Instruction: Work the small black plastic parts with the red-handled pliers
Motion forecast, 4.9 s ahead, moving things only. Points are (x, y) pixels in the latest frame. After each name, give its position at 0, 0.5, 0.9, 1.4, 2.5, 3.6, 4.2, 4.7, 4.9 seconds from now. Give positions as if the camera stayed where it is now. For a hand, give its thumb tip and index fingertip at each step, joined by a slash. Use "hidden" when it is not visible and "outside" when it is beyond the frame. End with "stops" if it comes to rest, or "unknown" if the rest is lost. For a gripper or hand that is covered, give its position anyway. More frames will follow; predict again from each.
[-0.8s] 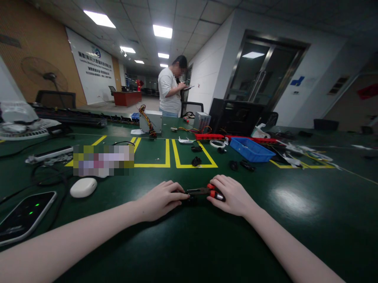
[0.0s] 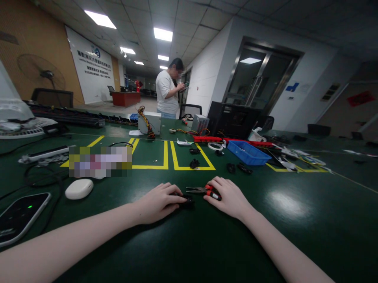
red-handled needle-nose pliers: (207, 190) (206, 187) (206, 187) (206, 187) (206, 187) (206, 188) (209, 195) (206, 199) (205, 199)
right hand: (206, 196)/(208, 187) (199, 203)/(190, 197) (196, 207)/(185, 198) (194, 208)/(183, 196) (194, 210)/(182, 197) (205, 195)/(208, 187) (210, 201)/(209, 188) (207, 204)/(205, 194) (207, 206)/(206, 196)

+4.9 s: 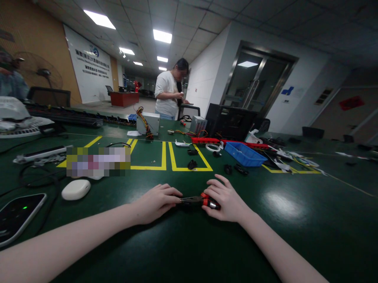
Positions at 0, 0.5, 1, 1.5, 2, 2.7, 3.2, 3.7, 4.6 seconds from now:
left hand: (174, 204)/(186, 204) (174, 203)/(187, 194) (173, 204)/(188, 196) (174, 203)/(187, 196) (173, 203)/(188, 194) (174, 203)/(188, 195) (175, 204)/(187, 197) stops
right hand: (204, 206)/(203, 197) (204, 206)/(204, 199) (205, 206)/(205, 199) (203, 206)/(207, 200) (205, 206)/(208, 201) (205, 206)/(210, 202) (204, 207)/(209, 203) (204, 210)/(207, 203) (205, 207)/(207, 198)

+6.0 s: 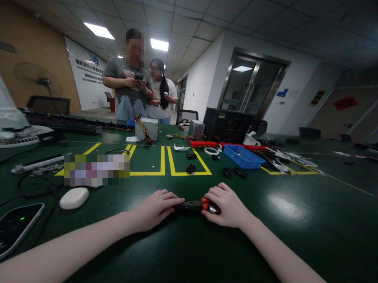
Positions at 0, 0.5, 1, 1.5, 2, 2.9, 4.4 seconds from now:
left hand: (173, 208)/(187, 199) (172, 209)/(187, 199) (173, 208)/(187, 199) (173, 210)/(185, 201) (173, 209)/(185, 202) (172, 208)/(183, 206) (172, 208)/(185, 198)
right hand: (204, 211)/(205, 202) (203, 211)/(206, 203) (205, 210)/(207, 202) (203, 211)/(205, 203) (203, 211)/(206, 201) (206, 206)/(206, 192) (201, 210)/(203, 198)

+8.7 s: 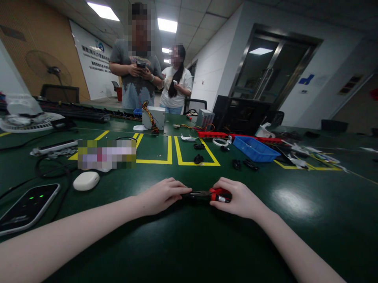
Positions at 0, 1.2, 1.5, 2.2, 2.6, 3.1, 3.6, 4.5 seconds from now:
red-handled needle-nose pliers: (211, 194) (211, 195) (211, 195) (217, 189) (212, 192) (211, 193) stops
left hand: (179, 197)/(194, 190) (180, 197)/(195, 189) (180, 197)/(195, 190) (180, 197)/(193, 190) (180, 196)/(189, 197) (180, 199)/(189, 198) (180, 199)/(189, 198) (179, 199)/(190, 191)
right hand: (213, 202)/(215, 193) (212, 201)/(214, 196) (212, 202)/(213, 196) (218, 196)/(218, 185) (214, 198)/(213, 186) (213, 200)/(211, 188) (212, 201)/(212, 190) (210, 202)/(213, 195)

